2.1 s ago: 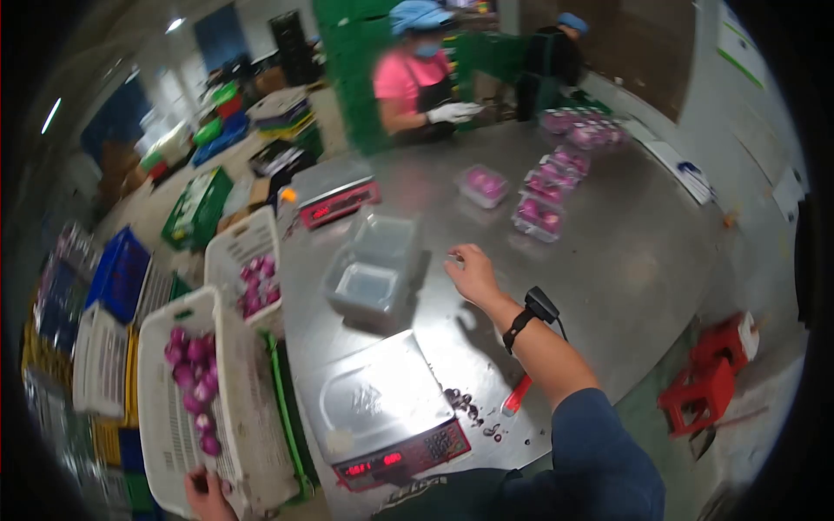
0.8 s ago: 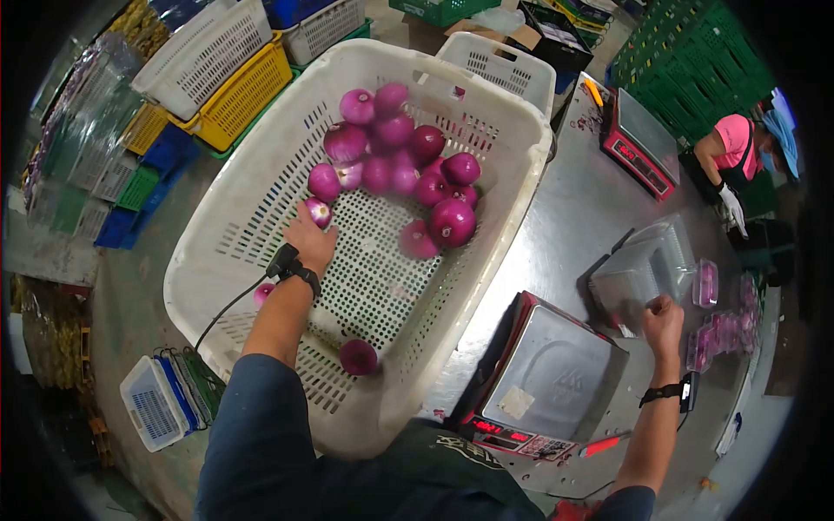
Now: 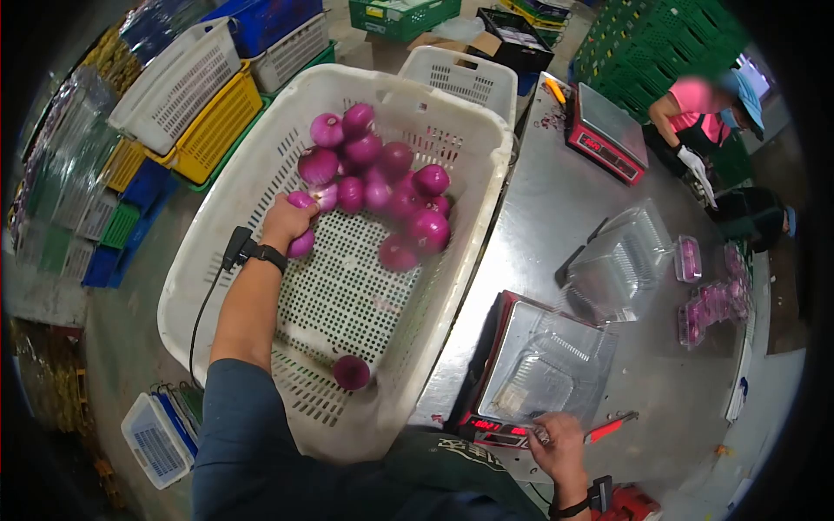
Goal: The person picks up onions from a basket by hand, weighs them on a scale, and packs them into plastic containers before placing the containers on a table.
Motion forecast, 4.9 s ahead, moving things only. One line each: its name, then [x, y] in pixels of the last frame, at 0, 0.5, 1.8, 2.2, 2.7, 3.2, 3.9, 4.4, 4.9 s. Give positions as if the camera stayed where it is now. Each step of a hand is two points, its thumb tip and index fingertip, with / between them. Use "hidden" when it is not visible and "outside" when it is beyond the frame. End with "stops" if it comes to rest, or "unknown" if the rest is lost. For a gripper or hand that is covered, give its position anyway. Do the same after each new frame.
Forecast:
clear plastic clamshell container: [554, 371] [561, 364] [561, 364] [561, 364] [560, 366] [544, 390] [630, 368] [677, 334] [677, 334]
red onion: [300, 242] [293, 241] [549, 403] [531, 398] [531, 398] [535, 394] [636, 364] [682, 331] [682, 331]
red onion with pale top: [300, 203] [320, 212] [574, 403] [565, 401] [565, 401] [564, 400] [640, 384] [682, 351] [682, 351]
left hand: [315, 211]/[284, 195] [327, 220]/[325, 193] [558, 432]/[570, 410] [525, 409]/[517, 381] [514, 429]/[508, 412] [520, 422]/[517, 416] [573, 425]/[570, 410] [583, 483]/[589, 471] [582, 491]/[583, 487]
right hand: [533, 433]/[540, 424] [538, 424]/[557, 407] [573, 430]/[607, 401] [594, 414]/[612, 397] [608, 371]/[618, 342] [572, 444]/[581, 420] [659, 394]/[645, 392] [661, 385]/[662, 371] outside

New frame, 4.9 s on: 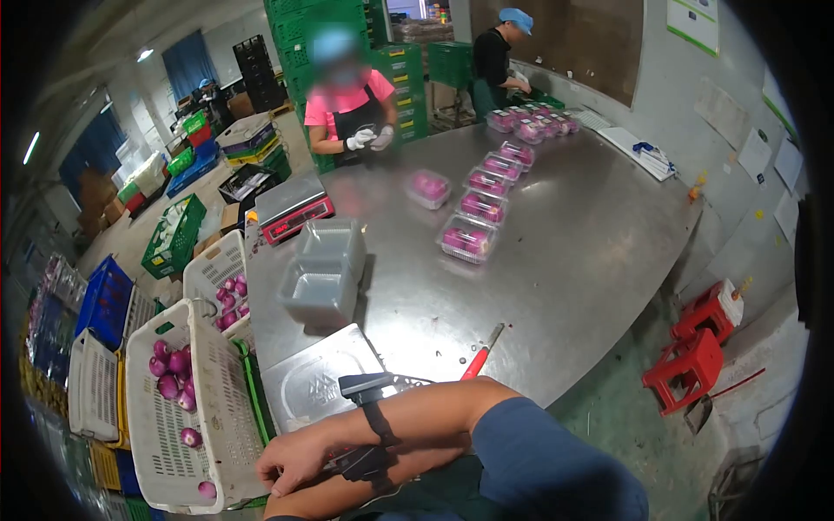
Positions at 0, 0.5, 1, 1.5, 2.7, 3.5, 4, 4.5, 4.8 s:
clear plastic clamshell container: [323, 268] [323, 268] [323, 268] [318, 279] [311, 390] [304, 387] stops
red onion: [190, 438] [190, 438] [190, 438] [190, 438] [184, 433] [198, 384] [198, 381] [271, 382] [284, 386]
small pale pink onion: [207, 490] [207, 490] [207, 490] [207, 490] [188, 443] [197, 404] [175, 414] [210, 417] [216, 417]
red onion: hidden hidden hidden hidden hidden hidden [144, 395] [206, 393] [205, 389]
left hand: [455, 444]/[461, 438] [477, 446]/[482, 438] [402, 461]/[407, 445] [154, 442]/[151, 438] [188, 433]/[194, 434] [194, 388]/[184, 377] [171, 399]/[178, 365] [210, 396]/[206, 390] [209, 398]/[207, 394]
right hand: [278, 495]/[276, 486] [296, 499]/[300, 484] [288, 369]/[290, 368] [299, 305]/[309, 302] [315, 421]/[304, 413] [255, 414]/[249, 396] [184, 401]/[179, 365] [255, 387]/[277, 367] [267, 396]/[289, 369]

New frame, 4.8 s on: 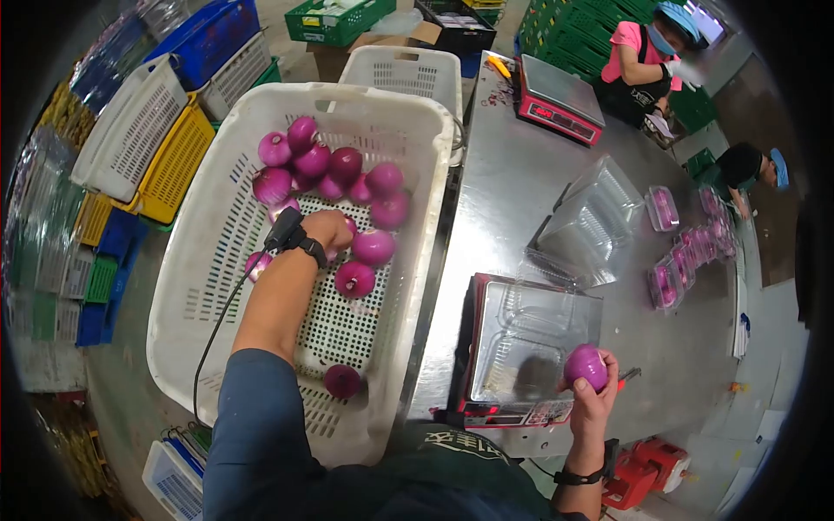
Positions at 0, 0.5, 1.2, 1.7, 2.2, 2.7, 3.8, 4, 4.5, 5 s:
clear plastic clamshell container: [663, 285] [663, 285] [663, 285] [663, 285] [663, 285] [663, 285] [663, 285] [669, 282] [682, 255] [683, 253]
clear plastic clamshell container: [534, 341] [534, 341] [534, 341] [534, 341] [534, 348] [531, 374] [664, 314] [662, 307] [672, 264] [667, 261]
red onion: [658, 271] [658, 271] [658, 271] [658, 271] [658, 271] [658, 271] [658, 271] [662, 269] [676, 244] hidden
red onion with pale top: [666, 292] [666, 292] [666, 292] [666, 292] [666, 292] [666, 292] [666, 292] [667, 290] [681, 264] hidden
red onion: [585, 369] [597, 374] [566, 390] [557, 395] [555, 396] [559, 396] hidden hidden hidden hidden
small pale pink onion: [353, 287] [419, 330] [548, 403] [530, 397] [515, 392] [521, 390] hidden hidden [671, 258] [668, 255]
red onion: [345, 228] [343, 219] [581, 352] [557, 372] [550, 367] [555, 369] [677, 315] [674, 309] hidden hidden
clear container packed with onions: [682, 267] [682, 267] [682, 267] [682, 267] [682, 267] [682, 267] [682, 267] [686, 269] [698, 252] hidden
clear container packed with onions: [697, 257] [697, 257] [697, 257] [697, 257] [697, 257] [697, 257] [697, 257] [701, 259] [710, 245] hidden
left hand: [346, 245]/[336, 230] [349, 231]/[337, 213] [596, 376]/[578, 339] [546, 394]/[572, 359] [488, 406]/[479, 385] [503, 412]/[499, 407] [444, 421]/[421, 414] [413, 432]/[373, 430] [397, 422]/[366, 427] [378, 420]/[364, 424]
right hand: [579, 380]/[597, 350] [583, 383]/[611, 353] [563, 413]/[589, 383] [565, 414]/[582, 384] [591, 317]/[593, 299] [574, 420]/[584, 381] [661, 333]/[677, 317] [656, 325]/[663, 306] [672, 269]/[676, 256] [603, 253]/[600, 254]

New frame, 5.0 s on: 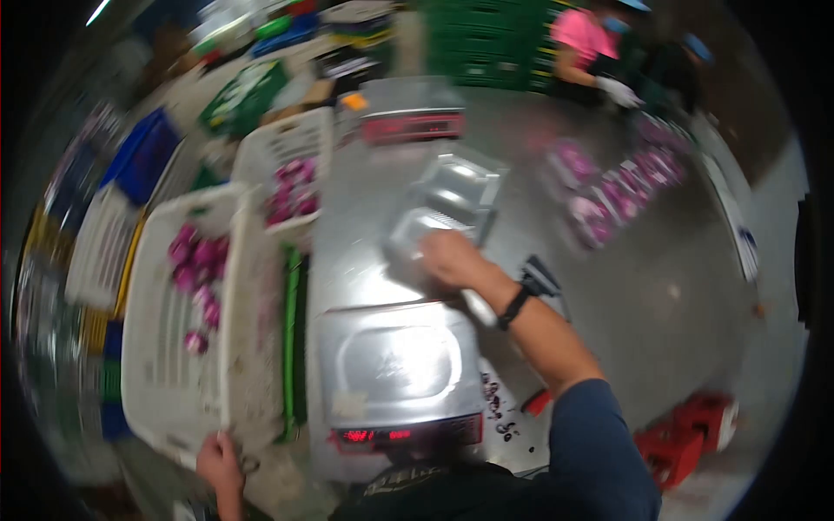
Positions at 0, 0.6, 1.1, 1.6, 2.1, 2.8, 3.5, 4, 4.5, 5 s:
clear plastic clamshell container: [447, 215] [430, 218] [436, 221] [391, 362] [391, 362] [391, 362] [391, 362] [391, 362] [395, 367] [391, 392]
large red onion: hidden [202, 355] [249, 334] [171, 315] [278, 371] [409, 400] stops
red onion: [211, 313] [211, 313] [211, 313] [211, 313] [211, 313] [202, 310] [311, 415] [355, 413] [353, 413] [366, 408]
left hand: [224, 433]/[227, 439] [188, 374]/[187, 378] [255, 346]/[243, 329] [162, 297]/[176, 300] [191, 324]/[203, 301] [195, 307]/[206, 296] [319, 452]/[300, 396] [362, 432]/[341, 393] [326, 435]/[325, 418] [338, 434]/[336, 431]
right hand: [425, 250]/[431, 252] [414, 260]/[421, 256] [443, 255]/[444, 251] [318, 439]/[312, 411] [228, 397]/[253, 337] [370, 419]/[397, 374] [376, 433]/[400, 384] [397, 432]/[404, 400] [434, 351]/[452, 328] [435, 447]/[448, 409]

